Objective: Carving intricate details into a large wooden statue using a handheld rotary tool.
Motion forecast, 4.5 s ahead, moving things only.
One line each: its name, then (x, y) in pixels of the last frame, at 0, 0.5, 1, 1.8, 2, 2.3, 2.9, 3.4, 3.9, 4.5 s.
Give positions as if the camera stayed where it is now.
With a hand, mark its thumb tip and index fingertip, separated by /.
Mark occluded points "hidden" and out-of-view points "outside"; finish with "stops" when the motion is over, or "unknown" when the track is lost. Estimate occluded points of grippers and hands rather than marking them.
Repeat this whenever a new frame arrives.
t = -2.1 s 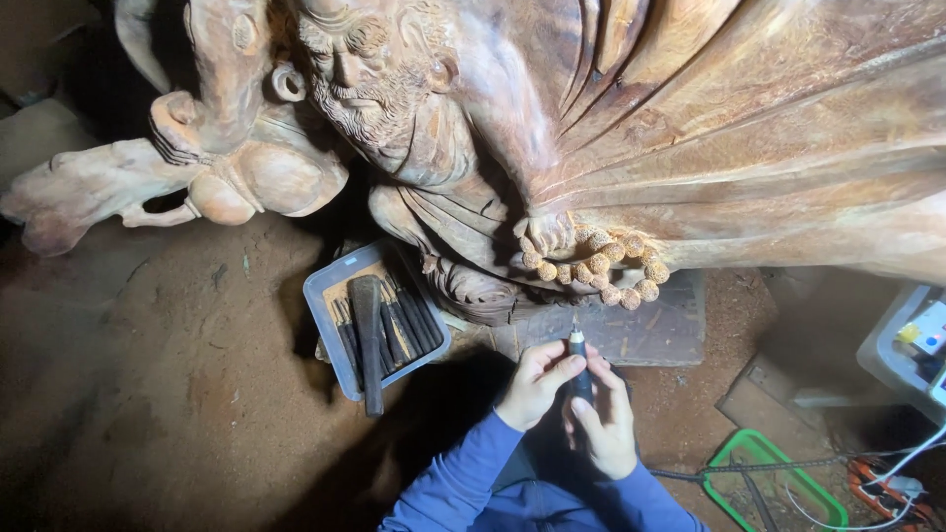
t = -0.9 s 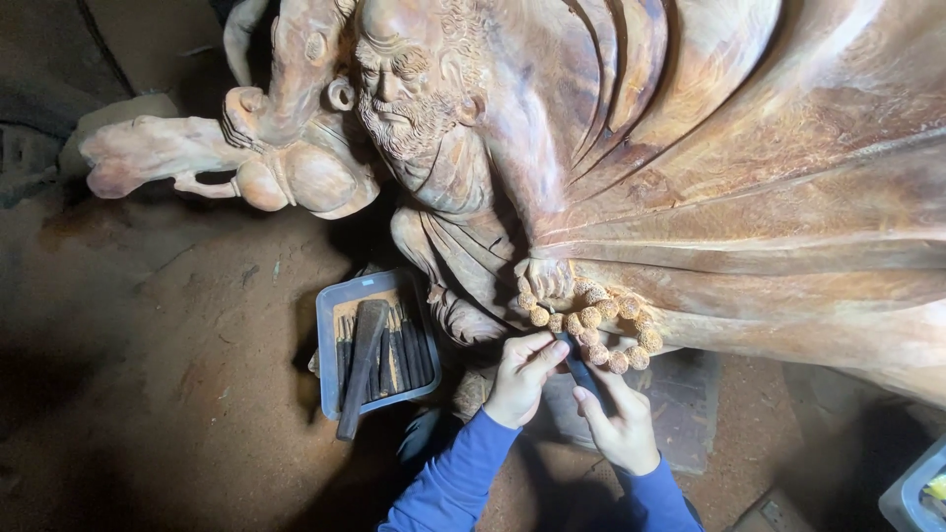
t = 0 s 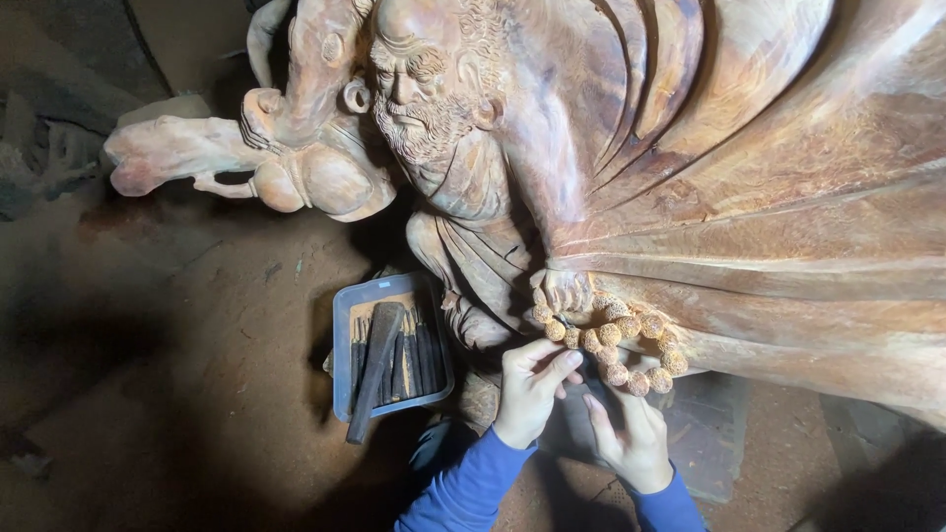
black handheld rotary tool: (596, 384) (586, 378) (582, 370) (583, 370) (583, 370) (582, 370) (570, 375) stops
left hand: (577, 360)/(581, 351) (570, 353)/(573, 341) (567, 350)/(572, 339) (568, 349)/(571, 335) (569, 348)/(572, 334) (568, 348)/(572, 336) (557, 350)/(558, 339) stops
right hand: (591, 405)/(607, 376) (581, 394)/(598, 372) (581, 390)/(598, 372) (580, 387)/(597, 369) (579, 387)/(596, 368) (579, 387)/(596, 368) (560, 394)/(584, 367) stops

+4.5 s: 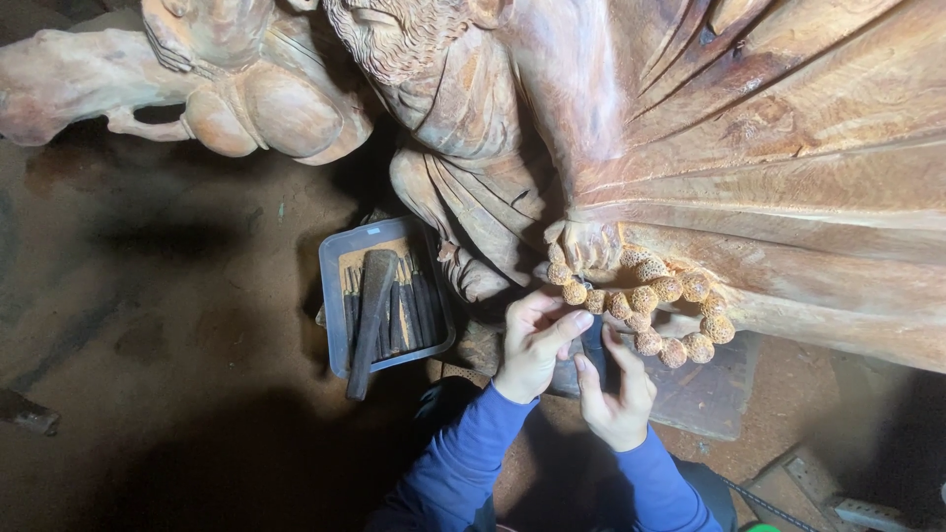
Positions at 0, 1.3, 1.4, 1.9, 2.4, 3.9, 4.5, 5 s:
right hand: (582, 361)/(611, 337) (584, 362)/(613, 337) (584, 362)/(613, 337) (583, 369)/(613, 338) (582, 366)/(612, 339) (581, 364)/(609, 338) (568, 386)/(606, 341) (564, 373)/(602, 332)

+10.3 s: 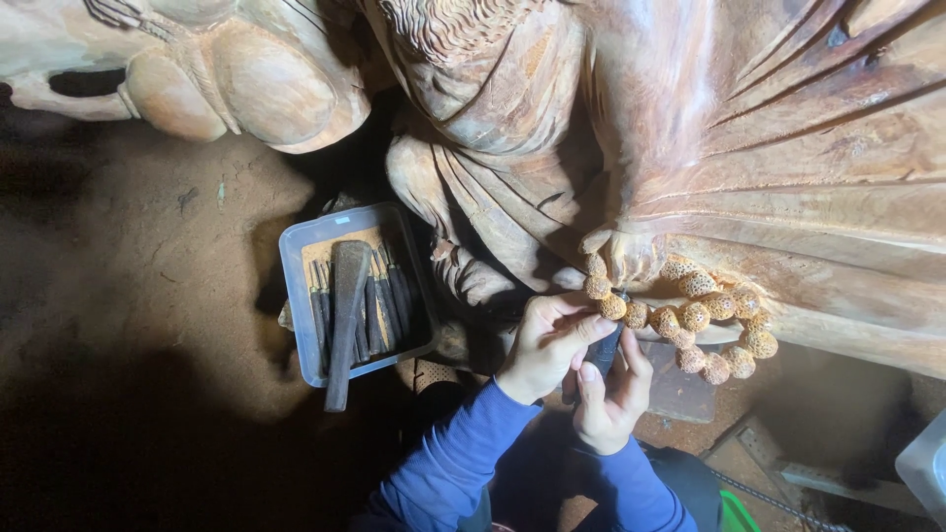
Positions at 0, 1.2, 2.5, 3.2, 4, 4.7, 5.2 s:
black handheld rotary tool: (603, 352) (600, 353) (597, 353) (612, 358) (628, 368) stops
left hand: (604, 327)/(615, 309) (605, 327)/(615, 308) (600, 325)/(611, 308) (622, 332)/(625, 337) (627, 340)/(625, 348) (629, 339)/(630, 343) (629, 338)/(631, 338)
right hand: (584, 372)/(624, 335) (583, 373)/(623, 338) (578, 375)/(619, 334) (588, 382)/(629, 342) (611, 397)/(646, 354) (607, 394)/(643, 350) (605, 392)/(643, 350)

